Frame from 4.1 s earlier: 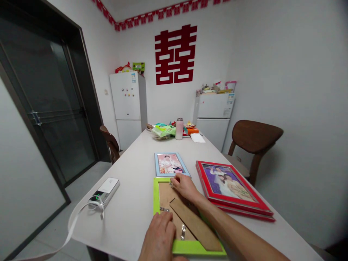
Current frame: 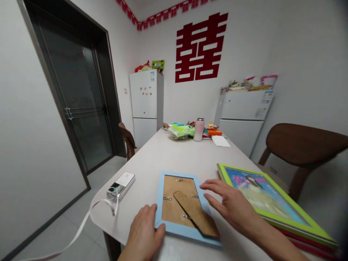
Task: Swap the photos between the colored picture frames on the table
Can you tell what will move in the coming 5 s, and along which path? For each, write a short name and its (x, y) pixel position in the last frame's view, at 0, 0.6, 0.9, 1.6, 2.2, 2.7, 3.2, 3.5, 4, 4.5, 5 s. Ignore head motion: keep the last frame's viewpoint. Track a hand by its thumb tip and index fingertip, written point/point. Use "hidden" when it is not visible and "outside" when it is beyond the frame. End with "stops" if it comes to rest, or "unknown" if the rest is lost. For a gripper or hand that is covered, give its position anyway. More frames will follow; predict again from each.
light blue picture frame: (184, 204) (186, 203) (185, 201) (185, 200) (190, 204) (190, 204) (197, 211) (198, 212) (206, 220) (202, 217) (204, 216)
brown backing board with stand: (184, 204) (185, 201) (186, 197) (186, 198) (188, 202) (186, 199) (194, 206) (194, 207) (181, 202) (152, 204) (150, 208)
pink portrait photo with cream paper backing: (193, 165) (193, 165) (193, 165) (193, 165) (193, 165) (193, 165) (193, 165) (193, 165) (193, 165) (193, 165) (201, 215)
left hand: (161, 223)/(157, 206) (163, 205)/(162, 190) (178, 213)/(186, 213) (163, 205)/(163, 188) (165, 208)/(164, 190) (167, 207)/(165, 190) (175, 206)/(171, 195) (181, 215)/(171, 197) (163, 193)/(165, 193) (137, 204)/(134, 193) (165, 225)/(165, 206)
right hand: (210, 199)/(204, 193) (198, 192)/(194, 192) (195, 219)/(190, 199) (172, 197)/(173, 199) (183, 180)/(183, 186) (192, 211)/(189, 201) (202, 212)/(195, 204) (202, 213)/(195, 203) (187, 203)/(184, 197) (225, 223)/(222, 207) (229, 212)/(223, 195)

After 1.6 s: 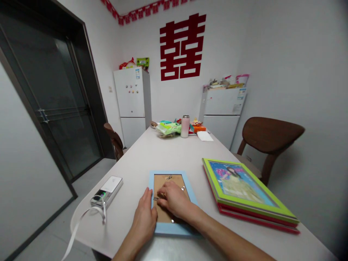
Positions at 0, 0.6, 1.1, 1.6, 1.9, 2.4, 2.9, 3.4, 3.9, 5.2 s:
light blue picture frame: (173, 200) (179, 203) (178, 202) (185, 209) (186, 209) (193, 217) (190, 213) (191, 214) (194, 215) (184, 214)
brown backing board with stand: (172, 199) (176, 203) (174, 201) (180, 206) (180, 207) (166, 204) (139, 209) (137, 215) (134, 211) (134, 211)
pink portrait photo with cream paper backing: hidden hidden hidden hidden hidden (192, 190) (192, 190) (189, 213) (183, 204) (152, 198)
left hand: (152, 207)/(152, 189) (154, 210)/(153, 191) (156, 209)/(154, 191) (164, 207)/(159, 195) (169, 216)/(160, 197) (150, 196)/(153, 195) (124, 211)/(121, 199) (153, 230)/(154, 209) (195, 235)/(193, 201) (156, 233)/(160, 201)
right hand: (160, 198)/(162, 200) (171, 179)/(172, 185) (180, 210)/(177, 199) (190, 209)/(183, 201) (189, 210)/(183, 200) (175, 203)/(172, 196) (211, 216)/(208, 201) (213, 206)/(208, 190) (207, 204)/(205, 184) (164, 192)/(159, 185)

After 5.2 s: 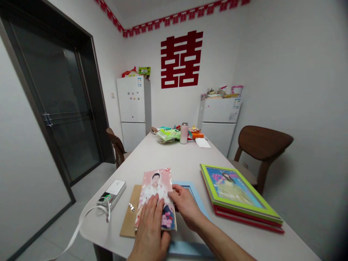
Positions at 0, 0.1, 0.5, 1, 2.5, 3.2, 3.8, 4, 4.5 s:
light blue picture frame: (188, 216) (188, 216) (188, 216) (188, 216) (188, 216) (188, 216) (188, 216) (188, 216) (179, 208)
brown backing board with stand: (136, 210) (136, 210) (136, 210) (136, 210) (136, 210) (140, 208) (165, 204) (179, 211) (178, 206)
pink portrait photo with cream paper backing: (156, 199) (157, 194) (179, 202) (185, 209) (182, 211) (180, 210) (180, 210) hidden hidden
left hand: (159, 231)/(163, 203) (158, 217)/(162, 194) (166, 207)/(161, 194) (171, 236)/(171, 213) (177, 239)/(181, 223) (129, 232)/(133, 211) (152, 231)/(157, 207) (172, 242)/(171, 217) (186, 250)/(181, 227)
right hand: (166, 194)/(162, 188) (168, 187)/(163, 182) (191, 196)/(186, 185) (192, 199)/(185, 190) (191, 205)/(186, 198) (152, 227)/(145, 206) (186, 225)/(172, 207) (201, 229)/(188, 214) (192, 219)/(184, 209)

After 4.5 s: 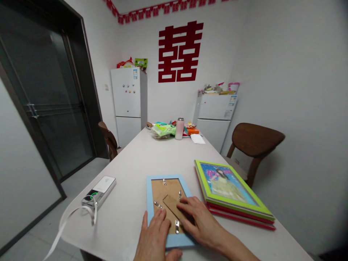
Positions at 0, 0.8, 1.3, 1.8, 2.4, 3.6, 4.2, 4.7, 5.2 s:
light blue picture frame: (170, 207) (170, 206) (170, 204) (169, 206) (168, 206) (171, 206) (174, 191) (231, 175) (229, 179)
brown backing board with stand: (170, 205) (170, 205) (169, 203) (168, 203) (170, 203) (169, 204) (170, 187) hidden hidden
left hand: (176, 252)/(172, 226) (163, 245)/(165, 225) (162, 245)/(165, 225) (162, 244)/(165, 221) (160, 242)/(160, 233) (161, 248)/(162, 232) (171, 219)/(168, 218) (215, 178)/(204, 169) (213, 190)/(205, 180)
right hand: (184, 218)/(176, 208) (182, 211)/(174, 202) (170, 226)/(167, 226) (181, 231)/(167, 233) (154, 202)/(155, 209) (164, 175)/(166, 176) (195, 201)/(188, 198) (244, 182)/(237, 173) (253, 184)/(244, 183)

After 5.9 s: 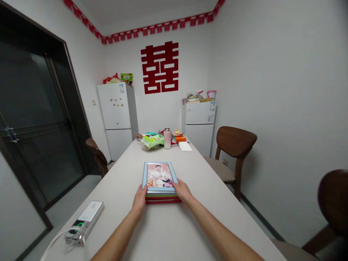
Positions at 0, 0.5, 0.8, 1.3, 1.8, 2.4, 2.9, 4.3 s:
green picture frame: (161, 190) (159, 193) (148, 177) stops
light blue picture frame: (160, 175) (157, 176) (156, 182) (156, 182) (155, 177) (169, 203) (164, 244) (165, 223)
brown backing board with stand: hidden hidden hidden hidden hidden hidden (163, 244) (162, 222)
pink portrait photo with cream paper backing: (160, 175) (157, 176) (161, 187) (161, 187) (155, 177) hidden hidden hidden
red picture frame: (163, 199) (158, 201) (153, 209) stops
red picture frame: (163, 202) (158, 204) (153, 212) stops
left hand: (149, 185)/(149, 182) (148, 170)/(142, 162) (170, 169)/(156, 144) (144, 160)/(152, 179) (147, 183)/(149, 183) (160, 229)/(160, 209) outside (147, 230)/(145, 209)
right hand: (174, 179)/(174, 177) (173, 170)/(178, 158) (167, 170)/(173, 143) (171, 160)/(170, 179) (161, 188)/(162, 180) (183, 195)/(181, 184) (180, 222)/(174, 214) (153, 220)/(152, 220)

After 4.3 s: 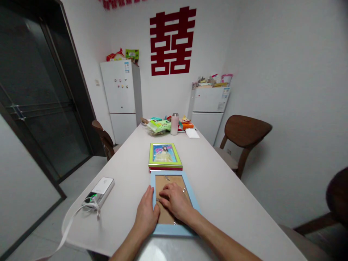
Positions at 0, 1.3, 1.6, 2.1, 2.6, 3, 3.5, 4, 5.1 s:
light blue picture frame: (173, 200) (173, 200) (174, 200) (176, 207) (177, 200) (183, 201) (188, 202) (187, 205) (189, 224)
brown backing board with stand: (172, 199) (171, 199) (173, 199) (167, 197) (134, 201) (137, 201) (131, 201) stops
pink portrait photo with cream paper backing: hidden hidden hidden hidden (176, 200) (182, 200) (168, 189) (154, 199) (174, 196)
left hand: (155, 205)/(153, 188) (155, 204)/(153, 187) (155, 205)/(153, 187) (158, 194)/(158, 193) (124, 195)/(124, 200) (132, 198)/(129, 186) (167, 204)/(169, 186) (142, 215)/(138, 204) (163, 199)/(160, 188)
right hand: (162, 197)/(160, 197) (179, 221)/(170, 215) (175, 214)/(171, 202) (175, 206)/(170, 195) (192, 196)/(192, 184) (198, 191)/(196, 177) (198, 190)/(198, 177) (200, 195)/(198, 186) (184, 189)/(181, 178)

